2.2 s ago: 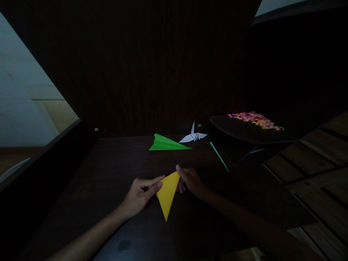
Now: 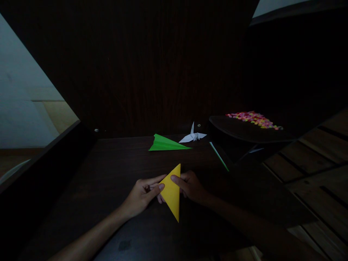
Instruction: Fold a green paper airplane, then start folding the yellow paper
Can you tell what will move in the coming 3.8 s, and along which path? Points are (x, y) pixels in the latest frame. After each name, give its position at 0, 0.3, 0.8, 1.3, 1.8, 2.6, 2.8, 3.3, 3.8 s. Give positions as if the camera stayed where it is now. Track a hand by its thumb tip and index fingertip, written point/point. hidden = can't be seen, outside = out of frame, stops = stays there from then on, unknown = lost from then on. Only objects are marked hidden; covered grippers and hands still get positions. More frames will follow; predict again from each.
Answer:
yellow origami paper: (172, 192) (173, 191) (171, 187) (170, 185) (169, 183) (169, 180) (168, 180) (167, 178) (167, 178)
left hand: (166, 186)/(170, 177) (166, 187)/(171, 187) (165, 184)/(168, 186) (164, 182)/(167, 185) (162, 181)/(166, 183) (162, 178)/(165, 182) (161, 178)/(166, 184) (160, 177)/(165, 178) (160, 177)/(164, 178)
right hand: (171, 176)/(179, 192) (171, 176)/(181, 192) (171, 180)/(182, 196) (170, 180)/(181, 196) (168, 184)/(182, 196) (168, 186)/(180, 199) (167, 186)/(180, 198) (168, 184)/(177, 200) (167, 185)/(177, 200)

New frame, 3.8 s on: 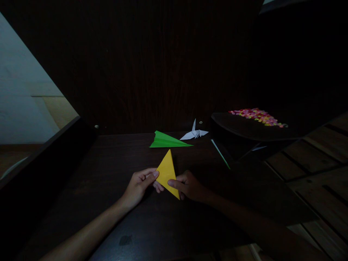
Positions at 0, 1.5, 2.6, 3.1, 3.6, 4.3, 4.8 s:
yellow origami paper: (167, 175) (163, 167) (154, 167) (152, 168) (152, 173) (160, 171) (165, 180)
left hand: (161, 174)/(165, 175) (158, 170)/(160, 168) (162, 177)/(160, 172) (163, 176)/(161, 172) (162, 179)/(163, 176) (159, 174)/(160, 175) (164, 181)/(166, 181)
right hand: (167, 182)/(177, 197) (168, 180)/(181, 196) (173, 174)/(175, 176) (174, 172)/(174, 173) (175, 174)/(177, 177) (175, 175)/(177, 181) (172, 179)/(173, 180)

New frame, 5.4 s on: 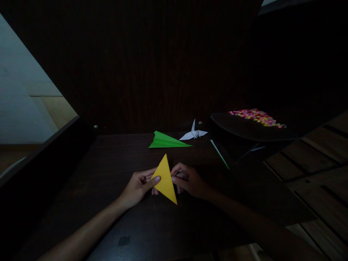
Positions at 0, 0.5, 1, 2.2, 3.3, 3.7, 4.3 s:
yellow origami paper: (165, 179) (166, 180) (168, 175) (170, 178) (170, 185) (171, 182) (169, 178)
left hand: (162, 179)/(166, 171) (162, 179)/(164, 164) (161, 181)/(161, 163) (165, 191)/(167, 168) (167, 194)/(170, 170) (167, 192)/(170, 180) (166, 189)/(167, 182)
right hand: (171, 180)/(172, 177) (171, 181)/(169, 186) (171, 177)/(168, 185) (173, 176)/(170, 180) (170, 182)/(165, 181) (170, 181)/(166, 183) (170, 179)/(173, 189)

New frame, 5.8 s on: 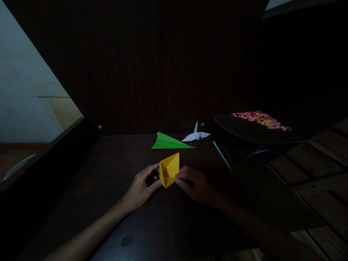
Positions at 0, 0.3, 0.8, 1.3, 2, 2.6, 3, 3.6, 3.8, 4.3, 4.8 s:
yellow origami paper: (169, 170) (169, 171) (167, 174) (168, 174) (168, 174) (168, 176) (168, 176) (169, 175) (170, 176) (170, 177) (170, 179)
left hand: (163, 180)/(163, 164) (159, 181)/(161, 160) (159, 180)/(163, 173) (157, 180)/(163, 175) (152, 178)/(161, 175) (154, 181)/(160, 178) (153, 181)/(159, 178) (158, 184)/(164, 181) (160, 187)/(165, 184) (160, 191)/(165, 189) (159, 191)/(165, 189)
right hand: (178, 181)/(175, 181) (180, 179)/(175, 178) (181, 179)/(175, 177) (183, 175)/(177, 176) (183, 175)/(178, 175) (183, 173)/(178, 175) (183, 173)/(177, 175) (185, 169)/(177, 171) stops

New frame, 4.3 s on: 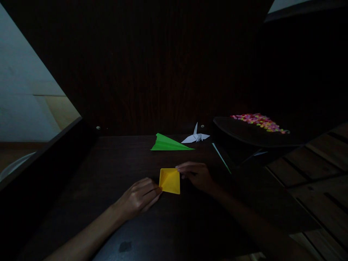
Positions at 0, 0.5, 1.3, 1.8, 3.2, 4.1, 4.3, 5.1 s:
yellow origami paper: (170, 181) (169, 182) (166, 175) (162, 175) (159, 185) (161, 183) (164, 184) (161, 193)
left hand: (159, 194)/(164, 193) (158, 195)/(164, 193) (162, 193)/(164, 177) (163, 190)/(156, 165) (161, 181)/(161, 182) (161, 181)/(156, 180) (164, 185)/(162, 180) (167, 189)/(167, 189)
right hand: (183, 171)/(178, 172) (183, 171)/(177, 174) (180, 176)/(176, 177) (176, 181)/(173, 183) (170, 187)/(172, 190) (169, 188)/(172, 188) (172, 180)/(175, 182) (169, 192)/(173, 191)

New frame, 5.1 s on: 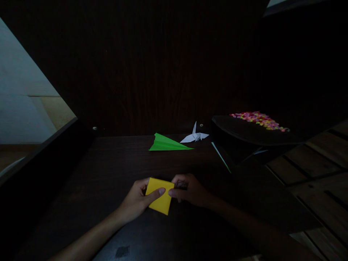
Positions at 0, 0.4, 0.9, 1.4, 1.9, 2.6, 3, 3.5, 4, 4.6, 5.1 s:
yellow origami paper: (160, 195) (161, 200) (163, 208) (163, 208) (161, 206) (160, 194) (162, 184) (163, 179) stops
left hand: (166, 191)/(166, 191) (166, 195)/(164, 195) (169, 197)/(166, 201) (168, 195)/(164, 202) (166, 190)/(165, 196) (159, 186)/(162, 184) (156, 187)/(160, 182) (150, 182)/(153, 178) (147, 181)/(151, 178) (148, 182)/(153, 176) (150, 185)/(149, 180)
right hand: (168, 194)/(172, 193) (169, 189)/(173, 193) (167, 193)/(167, 192) (167, 191)/(169, 191) (169, 189)/(171, 190) (176, 188)/(175, 188) (178, 185)/(175, 184) (183, 176)/(181, 176) (183, 170)/(183, 173) (180, 175)/(179, 173) (181, 174)/(176, 172)

